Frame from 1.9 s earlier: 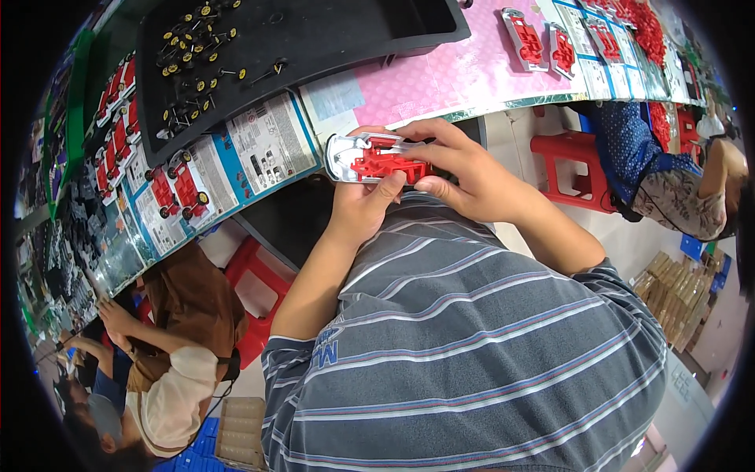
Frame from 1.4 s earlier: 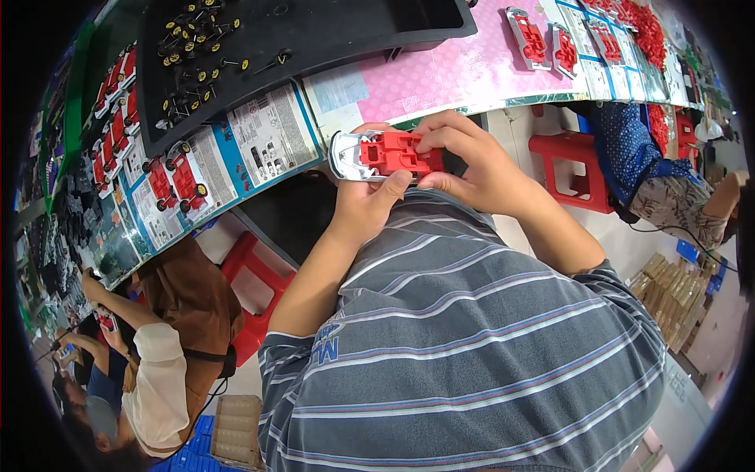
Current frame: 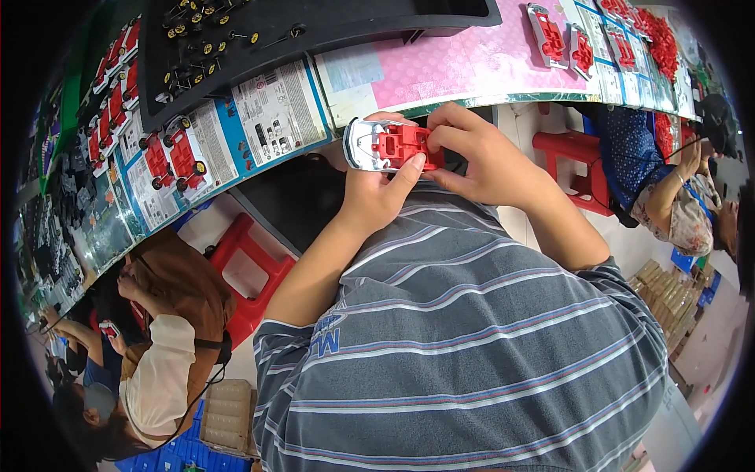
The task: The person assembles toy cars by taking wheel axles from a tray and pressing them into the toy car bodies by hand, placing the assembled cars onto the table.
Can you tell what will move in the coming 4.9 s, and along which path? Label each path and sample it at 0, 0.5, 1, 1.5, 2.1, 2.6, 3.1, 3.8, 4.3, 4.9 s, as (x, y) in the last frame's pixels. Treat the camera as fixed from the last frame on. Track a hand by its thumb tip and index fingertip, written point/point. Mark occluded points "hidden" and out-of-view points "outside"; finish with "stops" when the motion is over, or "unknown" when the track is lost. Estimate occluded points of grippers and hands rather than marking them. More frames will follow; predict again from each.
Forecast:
white toy car body with red interior: (394, 145) (378, 141) (370, 139) stops
left hand: (421, 161)/(408, 129) (403, 148)/(393, 120) (388, 135)/(390, 124) (381, 132)/(383, 122) (399, 144)/(390, 127) (416, 149)/(399, 138) (413, 150)/(393, 136) (408, 150)/(393, 135) (411, 159)/(392, 132) (406, 146)/(391, 135)
right hand: (436, 176)/(438, 153) (422, 144)/(420, 141) (422, 142)/(415, 137) (423, 137)/(408, 133) (418, 146)/(410, 124) (406, 173)/(406, 121) (403, 180)/(396, 121) (405, 175)/(405, 125) (412, 168)/(404, 126) (411, 171)/(403, 128)

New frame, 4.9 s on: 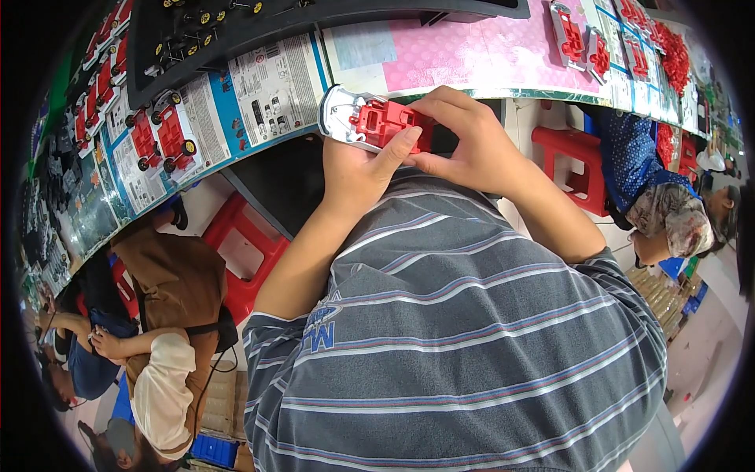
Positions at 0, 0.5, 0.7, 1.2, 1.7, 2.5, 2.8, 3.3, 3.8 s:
white toy car body with red interior: (375, 122) (373, 120) (376, 121) (373, 124) (363, 124) (362, 129) (360, 128) (356, 125) (367, 122)
left hand: (418, 133)/(401, 119) (416, 134)/(398, 118) (421, 137)/(398, 117) (404, 130)/(392, 114) (382, 121)/(381, 105) (368, 123)/(374, 101) (366, 122)/(375, 104) (382, 125)/(371, 100) (385, 137)/(377, 100)
right hand: (419, 159)/(414, 113) (411, 160)/(415, 111) (413, 161)/(416, 112) (411, 166)/(408, 116) (416, 136)/(399, 127) (419, 142)/(399, 126) (409, 141)/(400, 132) (407, 143)/(401, 125) (408, 161)/(406, 112)

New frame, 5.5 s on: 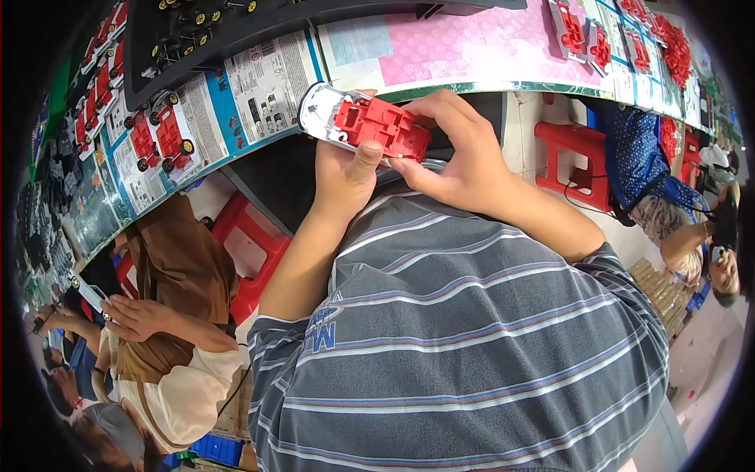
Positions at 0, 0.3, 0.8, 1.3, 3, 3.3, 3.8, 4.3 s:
white toy car body with red interior: (363, 123) (362, 126) (357, 124) (355, 122) (340, 124) (345, 117) (356, 119) (362, 124)
left hand: (372, 151)/(368, 96) (376, 146)/(373, 98) (384, 129)/(367, 97) (376, 124)/(373, 103) (393, 135)/(388, 119) (384, 127)/(380, 115) (363, 118)/(372, 107) (365, 120)/(368, 110)
right hand: (402, 164)/(409, 113) (403, 165)/(407, 117) (402, 162)/(405, 117) (398, 146)/(389, 130) (399, 144)/(387, 122) stops

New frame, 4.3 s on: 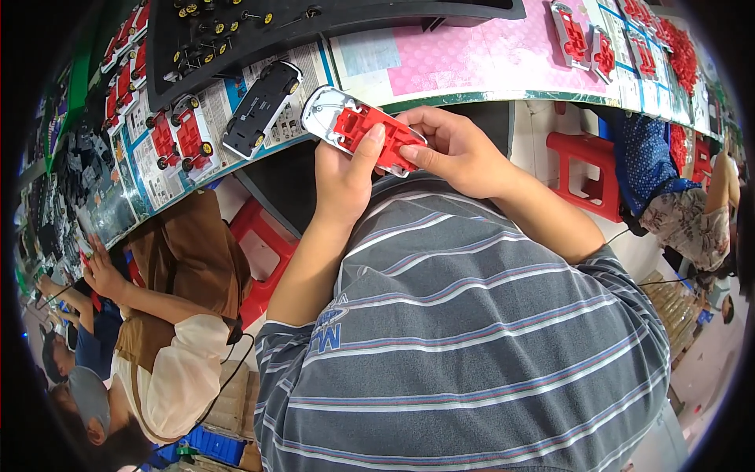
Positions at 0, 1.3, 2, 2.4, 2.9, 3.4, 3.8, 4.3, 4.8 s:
white toy car body with red interior: (363, 131) (373, 129) (481, 90) (663, 107) (660, 95) (664, 101) stops
white toy car with red interior and wheels: (262, 111) (262, 111) (262, 111) (258, 111) (241, 118) (348, 109) (410, 121) (386, 135) (394, 132)
black toy car base plate: (260, 110) (260, 110) (260, 110) (258, 109) (240, 117) (346, 110) (409, 122) (386, 136) (406, 127)
left hand: (374, 128)/(377, 118) (401, 149)/(384, 113) (378, 140)/(364, 113) (253, 131)/(215, 113) (252, 142)/(219, 117) (359, 135)/(324, 103) (414, 153)/(386, 107) (356, 131)/(386, 102) (411, 160)/(392, 95)
right hand: (406, 153)/(391, 131) (417, 155)/(401, 132) (475, 121)/(461, 109) (657, 121)/(653, 120) (661, 98)/(653, 99) (488, 141)/(486, 115) (439, 98)/(421, 87) (414, 136)/(421, 77) (406, 143)/(409, 84)

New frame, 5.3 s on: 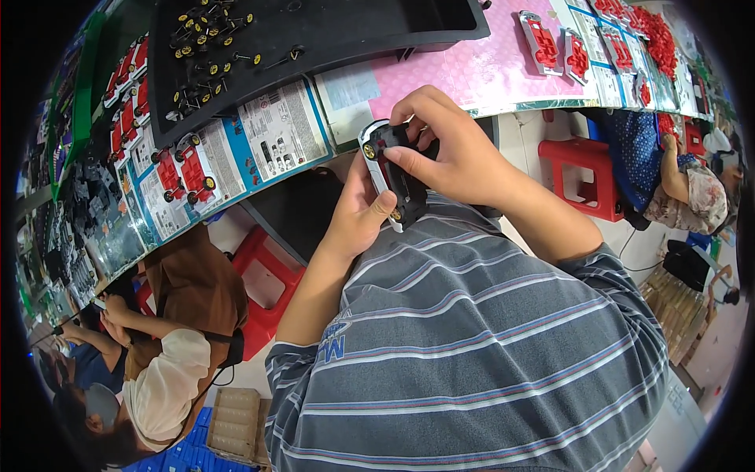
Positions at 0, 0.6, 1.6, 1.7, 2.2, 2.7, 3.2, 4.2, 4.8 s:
white toy car with red interior and wheels: (387, 175) (385, 171) (376, 162) (377, 163) (378, 166) (389, 167) (367, 156) (348, 150) (355, 157)
black toy car base plate: (401, 175) (428, 173) (459, 64) stops
wheel axle with black and yellow wheels: hidden (398, 202) (390, 190) (392, 191) (393, 196) (403, 198) (389, 192) (405, 144) (493, 0)
left hand: (393, 194)/(387, 138) (369, 183)/(386, 141) (350, 167)/(381, 136) (353, 165)/(381, 134) (358, 171)/(375, 134) (387, 176)/(389, 141) (366, 174)/(361, 132) (345, 165)/(337, 126) (348, 169)/(341, 130)
right hand: (398, 159)/(394, 123) (438, 115)/(436, 114) (406, 132)/(408, 109) (395, 136)/(397, 109) (387, 144)/(392, 112) (375, 154)/(384, 110) (396, 188)/(404, 134) (410, 168)/(413, 119) outside

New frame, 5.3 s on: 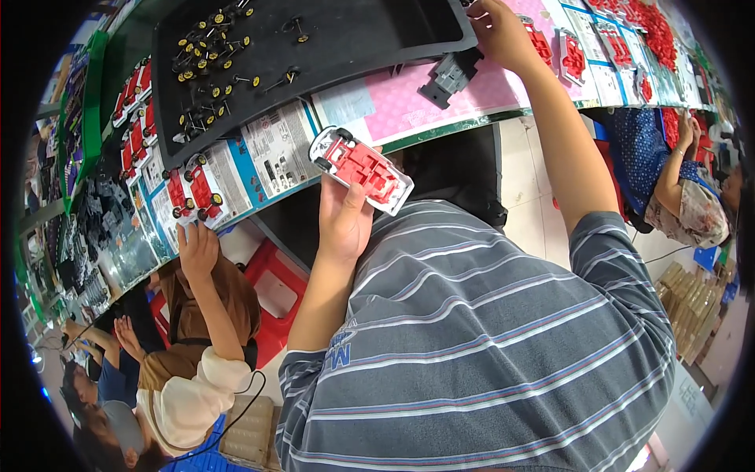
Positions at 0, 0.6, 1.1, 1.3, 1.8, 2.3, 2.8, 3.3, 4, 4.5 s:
white toy car with red interior and wheels: (361, 170) (361, 159) (354, 168) (353, 169) (352, 170) (353, 171) (361, 166) (352, 176) (332, 189) (286, 198)
black toy car base plate: (449, 77) (449, 77) (449, 77) (449, 77) (449, 77) (458, 73) (438, 108) (350, 168) (331, 186) (284, 199)
wheel axle with black and yellow wheels: (475, 12) (407, 171) (386, 176) (385, 179) (382, 179) (383, 181) (390, 177) (384, 192) hidden hidden
left hand: (355, 184)/(351, 144) (361, 174)/(348, 141) (360, 187)/(339, 148) (358, 189)/(338, 149) (353, 188)/(339, 146) (350, 187)/(341, 146) (360, 182)/(351, 144) (363, 192)/(350, 154) (327, 192)/(323, 156) (286, 208)/(277, 180)
right hand: (474, 12)/(474, 13) (409, 198)/(429, 168) (389, 210)/(405, 170) (388, 214)/(398, 169) (421, 143)/(437, 119) (442, 85)/(465, 50) (454, 160)/(460, 116) (402, 213)/(387, 172) (412, 154)/(413, 132) (400, 133)/(397, 119)

